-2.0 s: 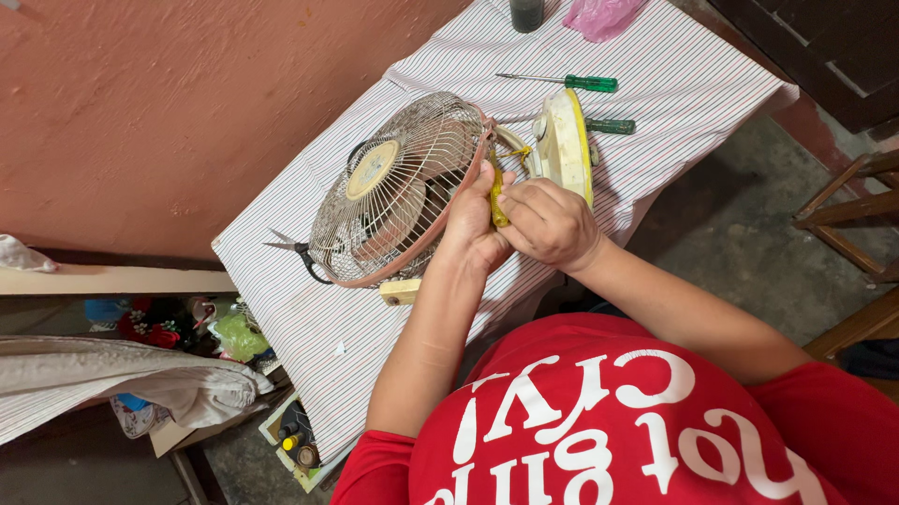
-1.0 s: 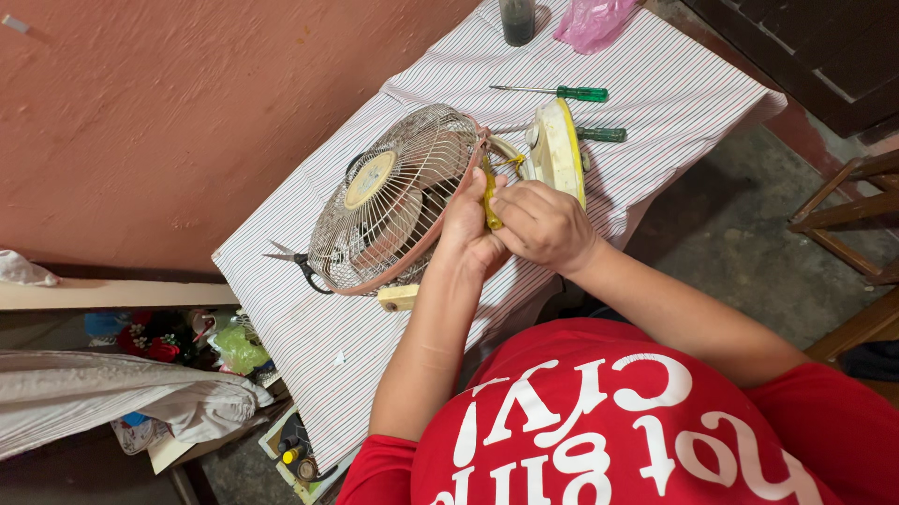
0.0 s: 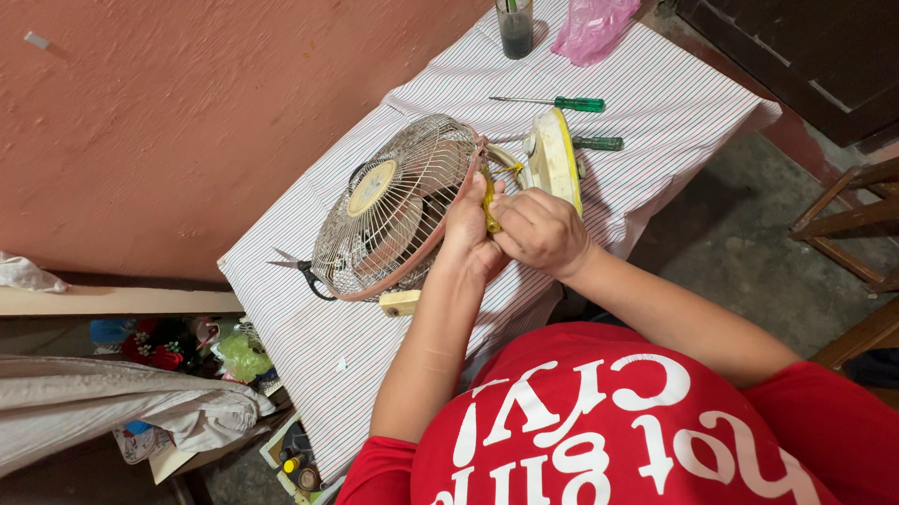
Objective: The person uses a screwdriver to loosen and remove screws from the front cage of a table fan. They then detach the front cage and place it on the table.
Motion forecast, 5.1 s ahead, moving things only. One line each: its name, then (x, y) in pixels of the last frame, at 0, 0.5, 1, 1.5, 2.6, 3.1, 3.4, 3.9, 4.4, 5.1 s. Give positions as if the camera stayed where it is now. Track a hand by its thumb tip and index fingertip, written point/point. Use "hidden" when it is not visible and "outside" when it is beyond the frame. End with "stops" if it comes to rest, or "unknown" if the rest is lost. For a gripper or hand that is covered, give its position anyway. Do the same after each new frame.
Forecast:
yellow-handled screwdriver: (489, 192) (490, 195) (490, 197) (491, 208) (473, 181) (479, 174) (483, 182) (471, 177) (469, 173) hidden
left hand: (475, 176)/(489, 171) (476, 179)/(489, 175) (477, 182)/(492, 180) (485, 183)/(496, 181) (461, 181)/(482, 175) (471, 173)/(484, 167) (468, 172)/(483, 153) (480, 227)/(462, 206) (466, 229)/(450, 190) (480, 168)/(505, 186)
right hand: (497, 221)/(495, 207) (497, 227)/(495, 212) (496, 226)/(495, 211) (495, 222)/(502, 213) (466, 226)/(464, 212) (484, 217)/(466, 195) (489, 218)/(470, 197) (471, 223)/(466, 208) (478, 216)/(469, 197) (502, 231)/(493, 216)

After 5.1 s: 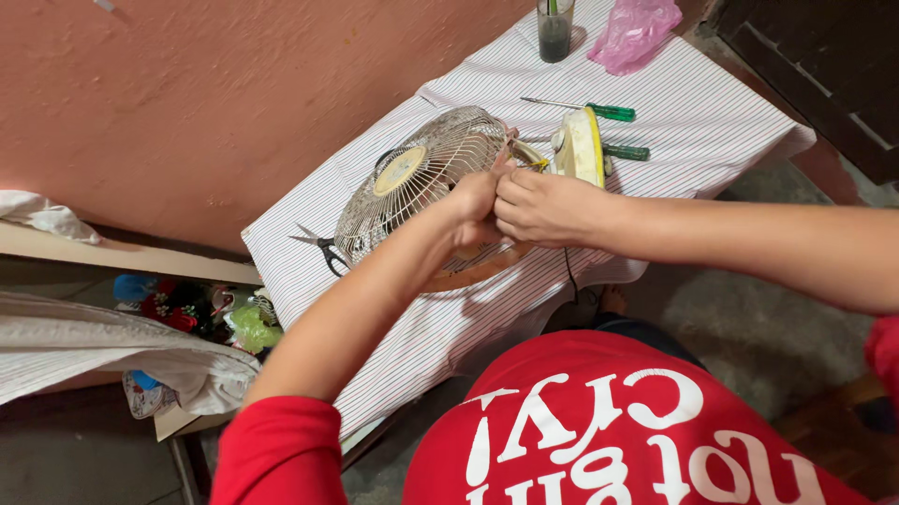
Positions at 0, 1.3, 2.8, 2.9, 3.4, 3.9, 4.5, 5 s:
yellow-handled screwdriver: hidden (498, 169) (515, 177) (513, 178) (514, 179) (513, 177) hidden hidden
left hand: (508, 163)/(530, 185) (489, 166)/(532, 168) (510, 175)/(548, 163) (509, 174)/(545, 163) (509, 174)/(541, 168) (508, 175)/(540, 171) (482, 167)/(541, 173) (522, 180)/(540, 176)
right hand: (520, 225)/(513, 208) (499, 204)/(505, 190) (509, 201)/(518, 200) (508, 201)/(518, 202) (508, 201)/(517, 203) (508, 201)/(516, 200) (526, 180)/(528, 165) (520, 219)/(532, 206)

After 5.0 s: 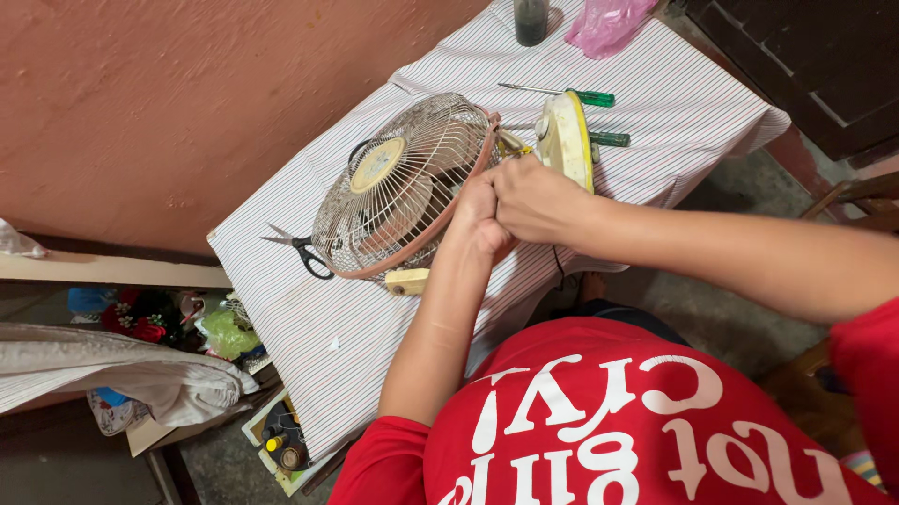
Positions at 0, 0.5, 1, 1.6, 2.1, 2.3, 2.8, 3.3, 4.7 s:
yellow-handled screwdriver: hidden (512, 172) (497, 158) (503, 155) (507, 153) (499, 150) (546, 141) (598, 130) (497, 121)
table fan with wire cage and yellow base: (424, 187) (424, 187) (424, 187) (424, 187) (424, 187) (424, 187) (424, 187) (424, 187) (425, 132)
left hand: (508, 166)/(527, 161) (505, 154)/(529, 156) (475, 149)/(525, 156) (506, 156)/(528, 159) (482, 156)/(501, 140) (483, 150)/(537, 156) (499, 146)/(521, 134) (555, 188)/(561, 171) (483, 144)/(473, 129)
right hand: (512, 209)/(522, 194) (505, 198)/(516, 191) (500, 208)/(507, 196) (520, 209)/(514, 192) (504, 172)/(518, 165) (498, 188)/(494, 162) (529, 202)/(527, 182) (602, 149)/(608, 138) (491, 131)/(485, 121)

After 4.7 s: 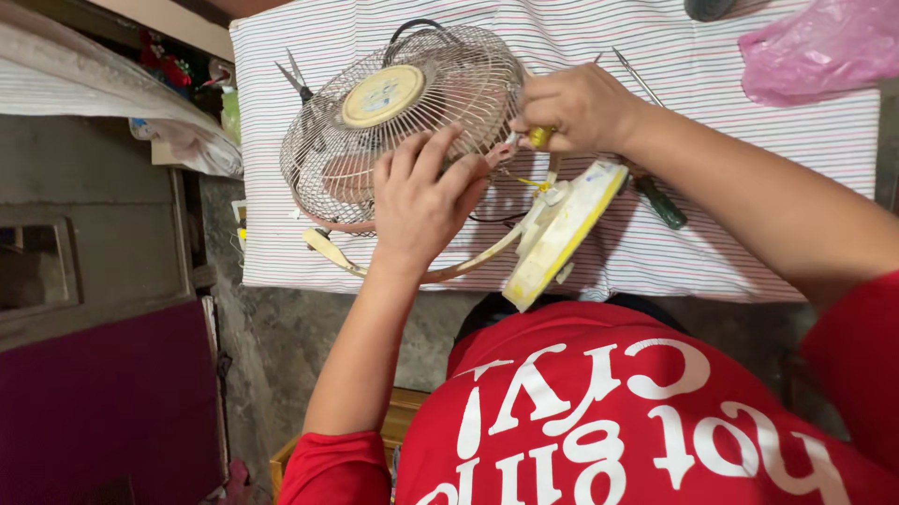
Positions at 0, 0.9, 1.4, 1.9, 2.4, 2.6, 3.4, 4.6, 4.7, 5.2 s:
yellow-handled screwdriver: (538, 137) (550, 150) (607, 63) (607, 88) (550, 85) (547, 79) (558, 26) (675, 60) (658, 140) (540, 244)
table fan with wire cage and yellow base: (419, 137) (414, 136) (408, 143) (426, 150) (423, 138) (423, 130) (421, 134) (403, 186) stops
left hand: (484, 181)/(478, 161) (478, 183)/(474, 165) (473, 178)/(471, 167) (445, 231)/(386, 148) (260, 176)/(256, 188) (279, 194)/(321, 179) (313, 202)/(329, 203) (406, 222)/(393, 202) (509, 234)/(515, 226) (546, 221)/(571, 230)
right hand: (525, 145)/(524, 128) (524, 144)/(540, 129) (563, 80)/(575, 80) (582, 96)/(598, 84) (524, 41)/(525, 50) (522, 31)/(524, 39) (542, 35)/(533, 34) (709, 53)/(717, 70) (642, 135)/(677, 147) (512, 294)/(521, 300)

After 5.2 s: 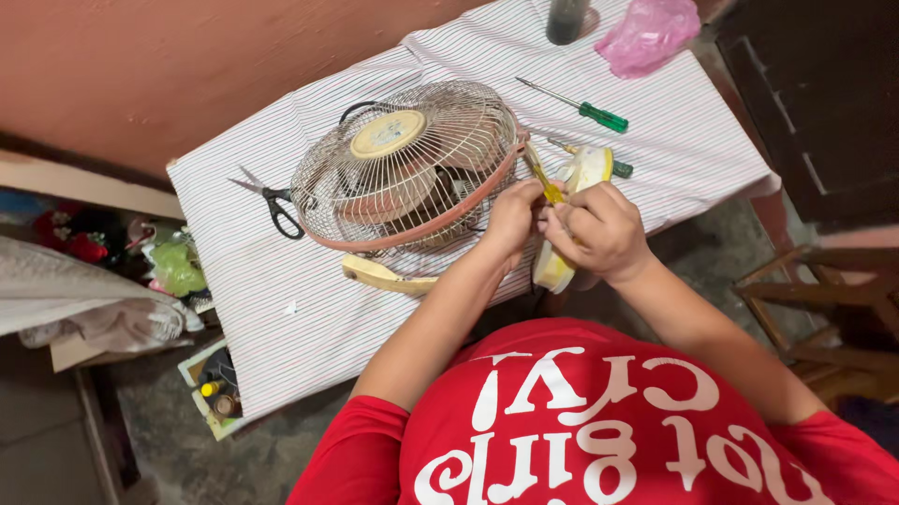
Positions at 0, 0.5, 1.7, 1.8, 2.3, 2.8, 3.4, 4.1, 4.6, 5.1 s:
yellow-handled screwdriver: (549, 189) (546, 192) (533, 178) (534, 180) (536, 190) (535, 190) (533, 190) (537, 188) (535, 191) (536, 203)
left hand: (539, 187)/(560, 187) (537, 164)/(560, 181) (520, 169)/(545, 177) (532, 170)/(556, 176) (525, 175)/(545, 171) (534, 164)/(553, 163) (535, 162)/(556, 161) (536, 154)/(552, 155) (533, 166)/(557, 172) (539, 173)/(556, 184)
right hand: (550, 219)/(562, 214) (542, 222)/(548, 216) (531, 210)/(523, 197) (531, 220)/(526, 207) (523, 229)/(527, 211) (529, 227)/(529, 214) (526, 229)/(524, 201) (529, 227)/(528, 198) (523, 230)/(527, 203) (523, 234)/(533, 212)

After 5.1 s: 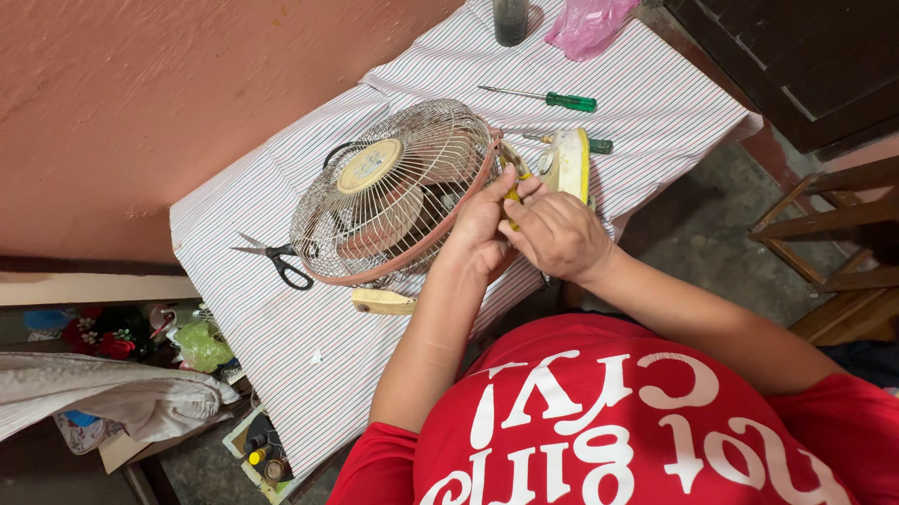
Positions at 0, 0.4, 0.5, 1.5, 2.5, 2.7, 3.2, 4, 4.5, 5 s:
yellow-handled screwdriver: (513, 196) (513, 196) (513, 196) (505, 177) (505, 172) (510, 180) (510, 193) stops
left hand: (509, 167)/(528, 174) (510, 167)/(529, 175) (509, 167)/(527, 173) (494, 171)/(507, 165) (498, 172)/(507, 167) (497, 172)/(514, 166) (498, 176)/(505, 168) (501, 176)/(521, 176) stops
right hand: (506, 229)/(510, 205) (506, 227)/(510, 203) (507, 226)/(511, 202) (508, 226)/(499, 207) (509, 218)/(499, 187) (512, 215)/(504, 192) (516, 243)/(514, 232) (520, 241)/(510, 224) stops

